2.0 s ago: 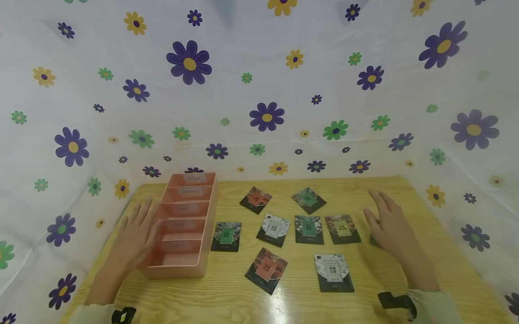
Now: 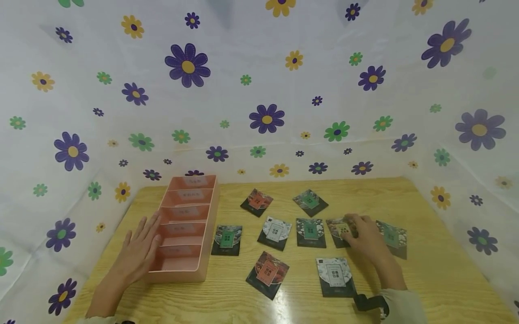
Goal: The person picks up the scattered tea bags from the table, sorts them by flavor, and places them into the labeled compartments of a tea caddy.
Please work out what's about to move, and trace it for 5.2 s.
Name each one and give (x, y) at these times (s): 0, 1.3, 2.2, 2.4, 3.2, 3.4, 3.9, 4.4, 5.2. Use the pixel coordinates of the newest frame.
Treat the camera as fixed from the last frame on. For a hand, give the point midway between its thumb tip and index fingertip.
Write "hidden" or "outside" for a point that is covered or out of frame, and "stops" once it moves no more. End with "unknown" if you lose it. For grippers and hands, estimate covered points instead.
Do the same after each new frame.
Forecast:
yellow and black tea bag: (342, 233) (343, 232) (343, 231) (344, 230) (328, 218) (319, 213) (300, 204) (291, 197) (269, 188)
left hand: (166, 223) (166, 223) (166, 223) (167, 220) (176, 219) stops
right hand: (342, 224) (341, 226) (344, 220) (344, 220) (329, 209) (322, 206) (305, 197) (297, 192) (275, 182)

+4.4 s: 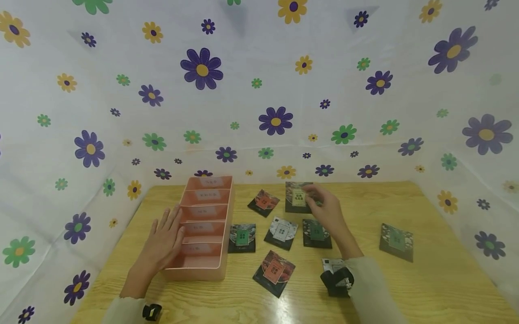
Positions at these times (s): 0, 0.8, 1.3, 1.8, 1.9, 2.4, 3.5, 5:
yellow and black tea bag: (298, 197) (277, 188) (256, 181) (241, 171) (237, 170) (228, 167) (220, 176) (222, 184)
right hand: (304, 192) (283, 182) (264, 175) (249, 167) (247, 164) (239, 162) (231, 172) (242, 202)

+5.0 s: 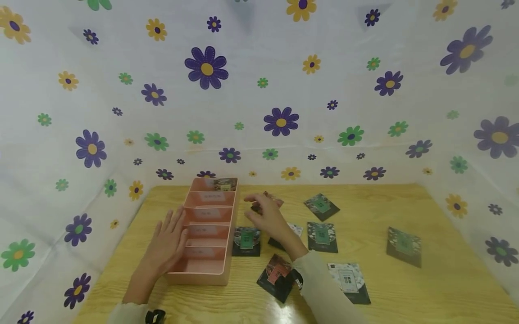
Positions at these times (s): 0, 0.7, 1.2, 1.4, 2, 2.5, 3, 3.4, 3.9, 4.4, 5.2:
green and black tea bag: (247, 241) (247, 241) (246, 240) (248, 241) (252, 236) (255, 233) (260, 225) (264, 221) (266, 216) (272, 212) (264, 209)
right hand: (246, 204) (251, 225) (248, 237) (249, 238) (253, 232) (256, 225) (262, 218) (267, 213) (270, 209) (276, 206) (271, 203)

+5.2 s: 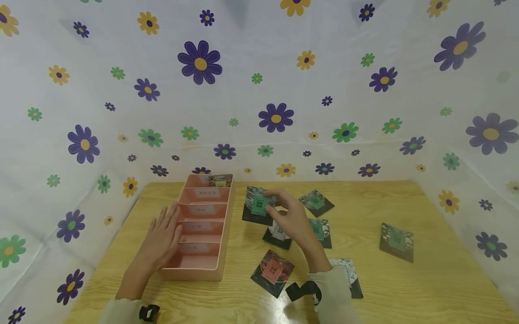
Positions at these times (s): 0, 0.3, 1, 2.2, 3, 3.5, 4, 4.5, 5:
green and black tea bag: (259, 205) (256, 204) (243, 205) (222, 195) (210, 199) (209, 207) (209, 214) stops
right hand: (265, 200) (262, 199) (251, 200) (230, 191) (219, 195) (218, 203) (218, 206) (224, 202) (234, 209)

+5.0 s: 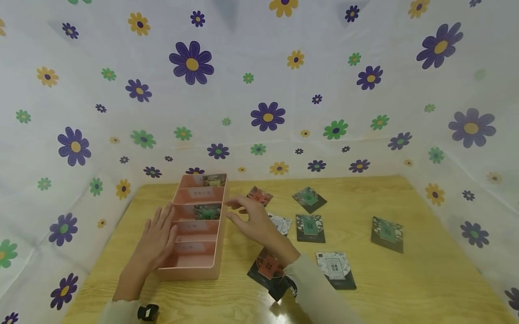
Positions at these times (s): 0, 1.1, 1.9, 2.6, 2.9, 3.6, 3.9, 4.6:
white and black tea bag: (278, 226) (278, 226) (278, 226) (278, 227) (277, 225) (281, 220) (287, 217) (289, 210)
right hand: (228, 207) (268, 207) (276, 216) (276, 225) (278, 222) (283, 216) (289, 212) (288, 204)

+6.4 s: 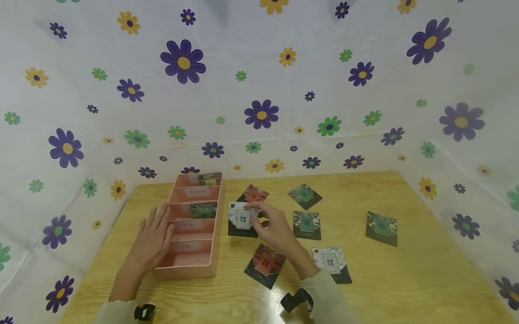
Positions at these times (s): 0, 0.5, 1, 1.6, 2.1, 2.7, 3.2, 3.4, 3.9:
white and black tea bag: (242, 220) (231, 223) (214, 225) (199, 230) (191, 238) (190, 248) (191, 255) (197, 255) (196, 254)
right hand: (249, 212) (238, 215) (223, 217) (207, 222) (200, 230) (199, 239) (199, 243) (201, 242) (210, 236)

